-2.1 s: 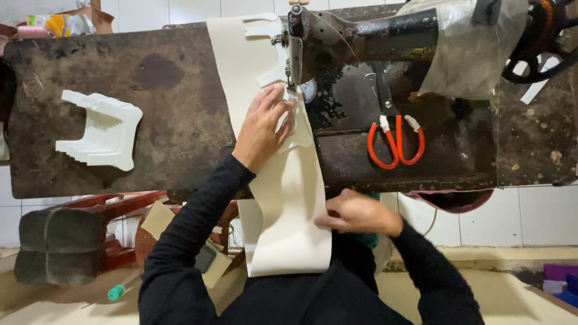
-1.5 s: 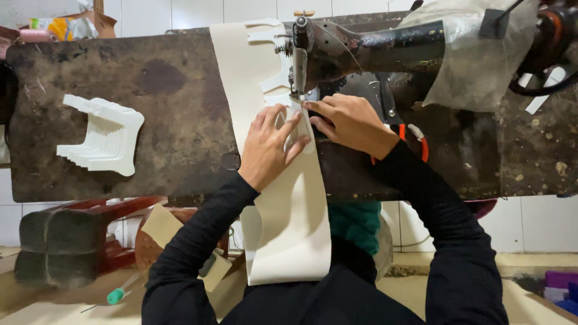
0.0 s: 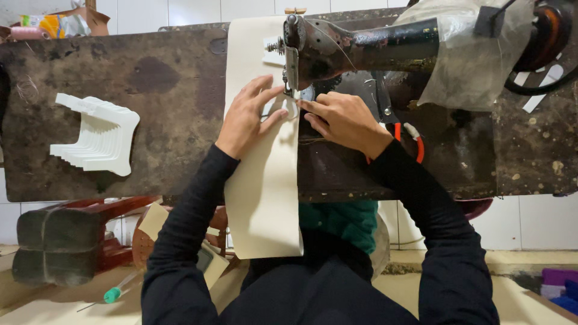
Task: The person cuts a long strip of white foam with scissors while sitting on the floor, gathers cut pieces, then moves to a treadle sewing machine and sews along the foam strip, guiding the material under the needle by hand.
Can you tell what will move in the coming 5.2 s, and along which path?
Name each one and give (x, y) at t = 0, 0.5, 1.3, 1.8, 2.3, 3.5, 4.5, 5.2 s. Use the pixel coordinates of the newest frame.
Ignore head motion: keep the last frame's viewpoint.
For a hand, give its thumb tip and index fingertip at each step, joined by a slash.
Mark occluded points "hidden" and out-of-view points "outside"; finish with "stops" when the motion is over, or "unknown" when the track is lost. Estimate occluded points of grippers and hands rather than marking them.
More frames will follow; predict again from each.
long cream foam strip: (266, 153) (258, 149) (271, 145) (287, 146) (292, 145) (280, 141) (281, 131) (271, 151)
white U-shaped cut piece: (281, 88) (278, 77) (277, 71) (275, 73) (275, 71) (277, 61) stops
white U-shaped cut piece: (114, 125) (114, 125) (114, 125) (114, 125) (114, 125) (114, 125) (105, 122) (288, 132)
black sewing machine handwheel: (545, 45) (545, 45) (545, 45) (545, 45) (545, 45) (546, 28) hidden (549, 34)
left hand: (284, 111)/(280, 87) (280, 103)/(282, 88) (278, 100)/(277, 85) (280, 106)/(275, 92) (283, 113)/(277, 100) (276, 95)/(268, 75) (140, 128)/(128, 129) (283, 119)/(289, 107)
right hand: (308, 118)/(299, 102) (332, 78)/(328, 75) (321, 82)/(317, 77) (322, 82)/(317, 77) (322, 79)/(318, 71) outside/(575, 36) (315, 125)/(323, 77) (297, 173)/(304, 118)

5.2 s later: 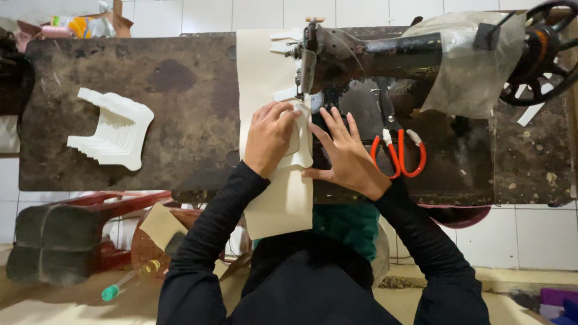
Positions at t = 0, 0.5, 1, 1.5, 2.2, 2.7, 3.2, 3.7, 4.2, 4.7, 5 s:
long cream foam strip: (278, 153) (277, 154) (274, 147) (274, 146) (255, 139) (236, 139) (243, 136) (244, 142) (268, 152) (284, 166) (291, 169)
white U-shaped cut piece: (296, 135) (297, 133) (294, 130) (294, 130) (274, 122) (268, 117) (268, 119) (271, 123) (288, 128) (299, 130) (301, 129)
left hand: (291, 124)/(297, 112) (301, 127)/(298, 113) (306, 118)/(297, 110) (306, 117)/(298, 110) (294, 116)/(292, 107) (291, 115)/(292, 108) (289, 118)/(283, 113) (292, 119)/(290, 109) (299, 121)/(292, 113) (303, 126)/(295, 113) (305, 135)/(310, 118)
right hand: (302, 176)/(312, 123) (301, 175)/(311, 123) (560, 12)/(562, 24) (573, 64)/(564, 52) (328, 45)/(322, 34) (348, 98)/(349, 95) (332, 83)/(332, 73) (337, 92)/(343, 105) (320, 144)/(320, 149) (295, 231)/(296, 218) (315, 237)/(317, 233)

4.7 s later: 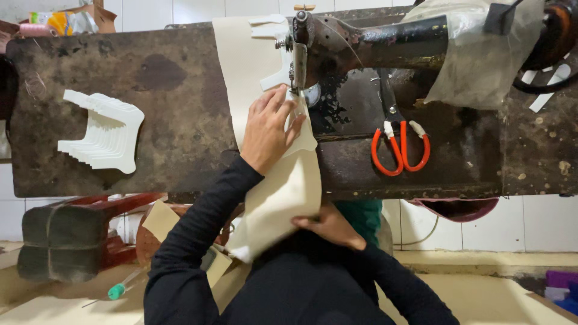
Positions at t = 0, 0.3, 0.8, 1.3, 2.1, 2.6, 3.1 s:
long cream foam strip: (283, 161) (290, 163) (289, 170) (290, 166) (271, 149) (270, 145) (260, 137)
white U-shaped cut piece: (296, 125) (298, 123) (297, 123) (296, 122) (287, 98) (285, 79) (282, 69)
left hand: (301, 118)/(292, 106) (304, 128)/(307, 110) (304, 140)/(299, 118) (303, 140)/(300, 116) (290, 116)/(282, 94) (288, 107)/(287, 87) (282, 100)/(288, 91)
right hand: (297, 226)/(297, 212) (316, 231)/(319, 227) (330, 153)/(327, 138) (316, 117)/(307, 101) (314, 116)/(306, 101) (313, 114)/(306, 100) (330, 83)/(329, 80)

